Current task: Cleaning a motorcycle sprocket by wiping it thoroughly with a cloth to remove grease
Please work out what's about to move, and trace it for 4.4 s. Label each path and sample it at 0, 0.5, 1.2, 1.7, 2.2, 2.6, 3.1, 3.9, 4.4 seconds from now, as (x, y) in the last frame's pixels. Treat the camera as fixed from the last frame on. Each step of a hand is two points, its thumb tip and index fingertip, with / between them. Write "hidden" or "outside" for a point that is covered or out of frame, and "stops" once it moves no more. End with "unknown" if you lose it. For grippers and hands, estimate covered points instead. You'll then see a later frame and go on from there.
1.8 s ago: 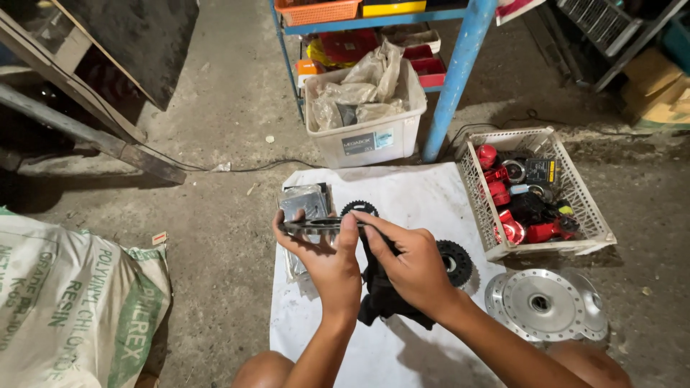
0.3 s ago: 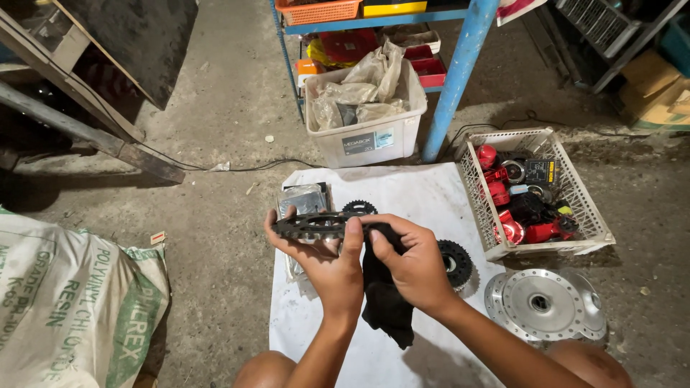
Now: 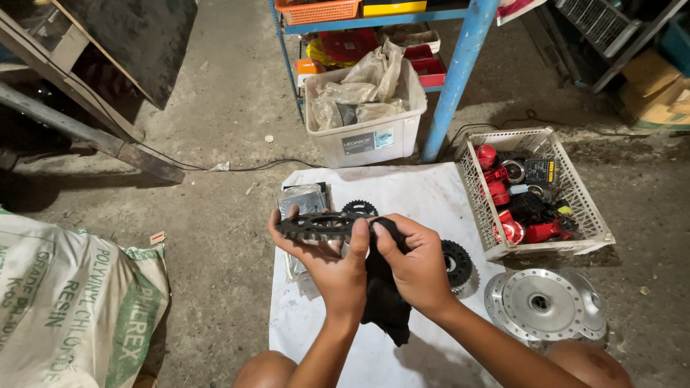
black motorcycle sprocket: (326, 225) (331, 224) (336, 224) (342, 225) (357, 215) (373, 217) (372, 215) (348, 211) (341, 214)
black cleaning cloth: (385, 286) (387, 288) (387, 286) (389, 285) (395, 276) (405, 279) stops
left hand: (362, 227)/(278, 210) (354, 227)/(283, 208) (358, 226)/(293, 208) (361, 226)/(300, 210) (320, 228)/(306, 193) (305, 238)/(338, 188) (309, 223)/(371, 192) (301, 222)/(322, 196) (312, 229)/(306, 191)
right hand: (374, 234)/(363, 233) (375, 247)/(356, 224) (377, 235)/(361, 232) (377, 229)/(362, 226) (394, 224)/(375, 216) (405, 232)/(389, 225) (408, 226)/(394, 223) (377, 222)/(372, 197) (385, 220)/(376, 216)

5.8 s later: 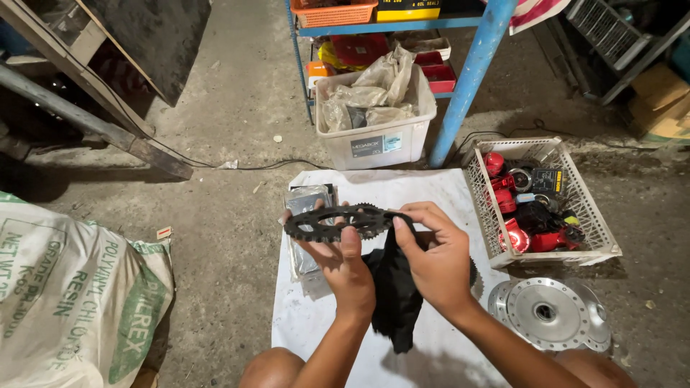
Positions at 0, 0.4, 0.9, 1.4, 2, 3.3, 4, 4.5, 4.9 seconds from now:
black motorcycle sprocket: (339, 222) (325, 227) (323, 220) (340, 220) (334, 214) (351, 221) stops
black cleaning cloth: (396, 285) (394, 287) (385, 300) (400, 273) (411, 279) (409, 286) (404, 282) stops
left hand: (349, 234)/(288, 219) (356, 234)/(271, 219) (321, 232)/(278, 215) (331, 231)/(293, 212) (307, 221)/(301, 200) (340, 232)/(306, 209) (337, 231)/(312, 210) (338, 230)/(315, 209) (347, 227)/(320, 207)
right hand: (394, 218)/(391, 220) (392, 229)/(386, 227) (373, 245)/(368, 249) (393, 220)/(394, 216) (394, 226)/(395, 217) (399, 229)/(386, 218) (396, 223)/(385, 220) (396, 231)/(383, 225) (401, 229)/(386, 225)

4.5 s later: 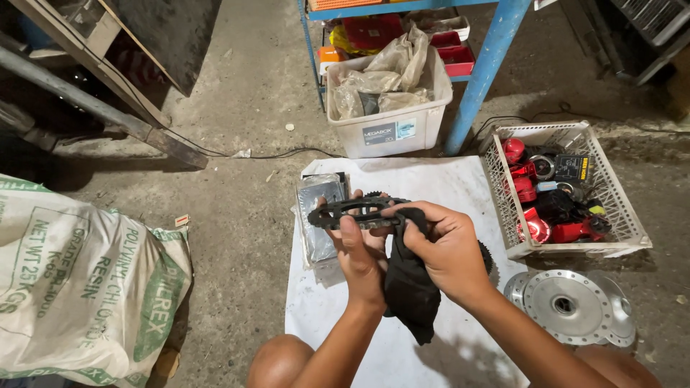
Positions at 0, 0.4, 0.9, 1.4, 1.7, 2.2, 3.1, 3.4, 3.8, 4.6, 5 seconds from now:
black motorcycle sprocket: (361, 212) (363, 213) (355, 208) (359, 214) (353, 214) (353, 213) (351, 216) (349, 216) stops
black cleaning cloth: (411, 280) (412, 280) (438, 247) (405, 251) (395, 259) (396, 262) (395, 258) (391, 256) (388, 254) (388, 254) (387, 261)
left hand: (344, 223)/(323, 201) (353, 219)/(328, 198) (337, 214)/(318, 194) (363, 220)/(318, 204) (344, 222)/(310, 203) (347, 221)/(311, 203) (344, 215)/(306, 208) (340, 227)/(306, 209) (343, 229)/(304, 209) (349, 229)/(293, 213) (348, 230)/(294, 214)
right hand: (405, 223)/(392, 216) (410, 222)/(395, 217) (452, 176)/(466, 180) (406, 211)/(405, 205) (393, 238)/(389, 214) (397, 229)/(391, 202) (393, 220)/(390, 214) (396, 232)/(394, 214) (396, 233)/(393, 213) (400, 226)/(398, 212) (391, 235)/(391, 217)

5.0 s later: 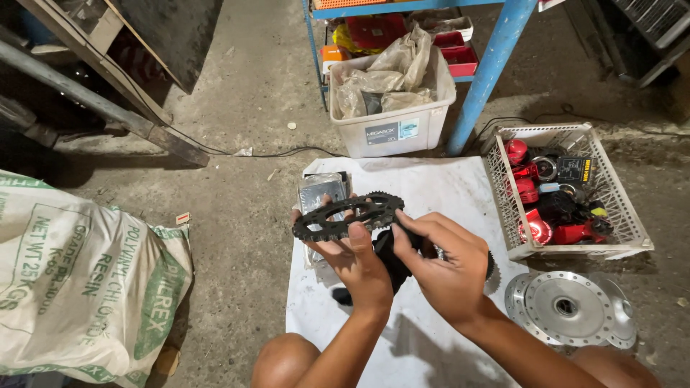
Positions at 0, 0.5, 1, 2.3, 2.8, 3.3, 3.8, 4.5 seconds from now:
left hand: (352, 229)/(297, 213) (355, 230)/(302, 214) (351, 232)/(299, 212) (342, 231)/(297, 209) (353, 230)/(306, 207) (325, 224)/(299, 201) (354, 229)/(297, 210) (351, 228)/(298, 213)
right hand: (396, 235)/(396, 217) (403, 234)/(401, 218) (399, 238)/(395, 223) (396, 240)/(391, 226) (403, 236)/(398, 223) (390, 245)/(384, 231) (391, 247)/(388, 230) (394, 242)/(390, 228)

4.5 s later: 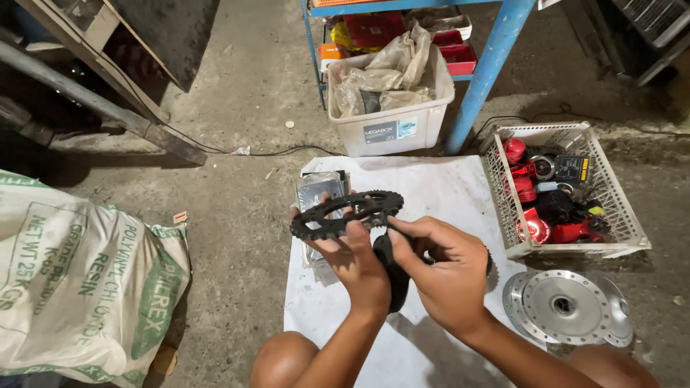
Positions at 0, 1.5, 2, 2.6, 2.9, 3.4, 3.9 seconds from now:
left hand: (350, 227)/(297, 212) (358, 226)/(297, 209) (369, 227)/(298, 208) (371, 226)/(298, 209) (366, 227)/(297, 209) (343, 221)/(289, 207) (357, 218)/(315, 206)
right hand: (394, 242)/(390, 228) (397, 238)/(393, 226) (395, 241)/(393, 225) (400, 236)/(396, 221) (397, 235)/(392, 221) (373, 249)/(365, 217) (382, 243)/(378, 214)

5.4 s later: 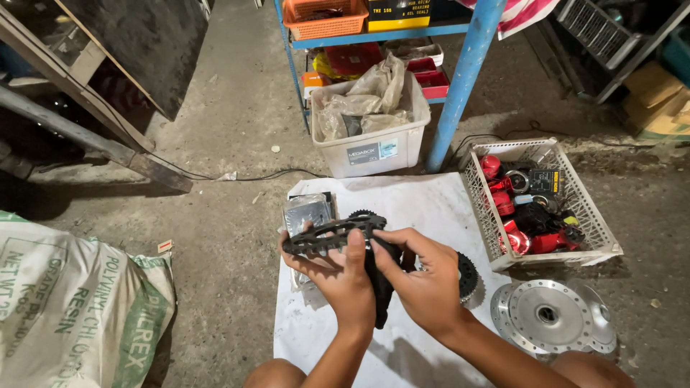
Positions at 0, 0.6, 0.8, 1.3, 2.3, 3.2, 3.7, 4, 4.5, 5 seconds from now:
black cleaning cloth: (382, 278) (381, 278) (381, 279) (385, 287) (386, 289) (384, 290) (385, 292) (382, 288) (385, 288) (390, 288)
right hand: (376, 254)/(375, 240) (380, 248)/(377, 234) (376, 250)/(373, 240) (379, 250)/(374, 238) (382, 253)/(378, 241) (377, 256)/(372, 251) (382, 252)/(379, 243) (375, 255)/(371, 246) (382, 253)/(377, 244) (392, 248)/(386, 236)

